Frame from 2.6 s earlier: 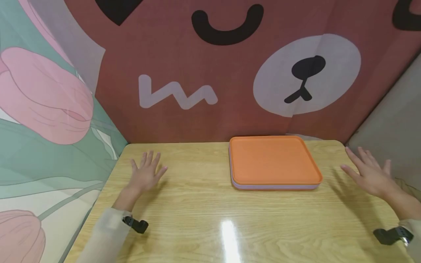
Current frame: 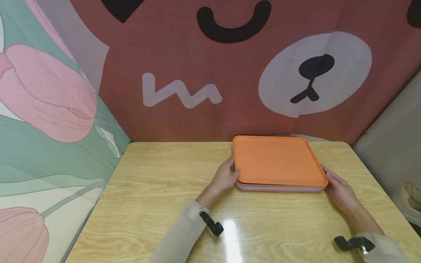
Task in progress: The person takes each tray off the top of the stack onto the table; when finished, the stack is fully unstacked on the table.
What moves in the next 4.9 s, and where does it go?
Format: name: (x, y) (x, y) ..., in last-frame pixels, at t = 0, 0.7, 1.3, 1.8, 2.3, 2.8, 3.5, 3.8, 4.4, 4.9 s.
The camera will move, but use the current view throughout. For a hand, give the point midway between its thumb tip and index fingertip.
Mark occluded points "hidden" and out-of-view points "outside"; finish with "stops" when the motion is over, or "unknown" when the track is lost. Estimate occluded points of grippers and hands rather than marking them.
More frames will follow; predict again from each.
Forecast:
orange tray: (278, 160) (273, 160) (260, 158) (238, 150) (198, 150) (167, 156) (158, 163) stops
left hand: (240, 160) (235, 160) (222, 159) (196, 155) (158, 156) (128, 164) (121, 168) (120, 168) (118, 167) (119, 164)

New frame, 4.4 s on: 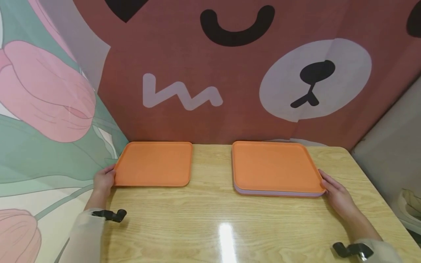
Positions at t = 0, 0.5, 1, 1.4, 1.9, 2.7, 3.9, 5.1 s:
orange tray: (276, 167) (276, 167) (276, 167) (276, 167) (276, 167) (277, 166) (274, 167) (237, 164)
left hand: (115, 168) (117, 165) (128, 151) (167, 152) (213, 163) (240, 172) (237, 173) (200, 174)
right hand: (323, 174) (323, 174) (323, 174) (322, 175) (322, 176) (321, 176) (319, 177) (279, 172)

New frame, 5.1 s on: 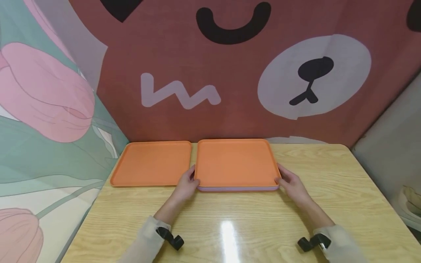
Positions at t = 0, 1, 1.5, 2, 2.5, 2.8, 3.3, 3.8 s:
orange tray: (236, 163) (229, 159) (231, 159) (232, 157) (232, 156) (233, 157) (236, 155) (251, 155)
left hand: (199, 172) (193, 168) stops
right hand: (278, 170) (270, 167) (272, 166) (274, 161) (274, 161) (276, 160) (283, 162) (302, 164)

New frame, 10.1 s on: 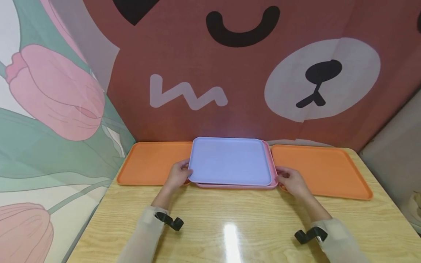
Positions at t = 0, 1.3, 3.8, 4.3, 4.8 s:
lavender-blue tray: (230, 161) (208, 166) (140, 221) stops
left hand: (193, 165) (166, 172) (93, 231) (93, 231) (99, 210)

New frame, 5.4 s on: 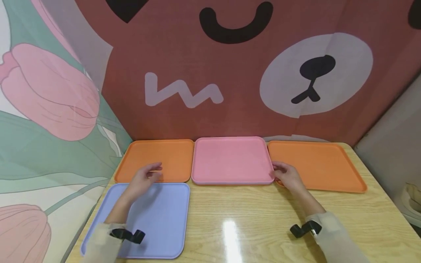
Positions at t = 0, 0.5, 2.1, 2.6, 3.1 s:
pink tray: (232, 159) (232, 159) (239, 158) (242, 159) (255, 165)
left hand: (162, 170) (190, 161) (195, 164) stops
right hand: (273, 167) (273, 167) (281, 165) (285, 167) (308, 177)

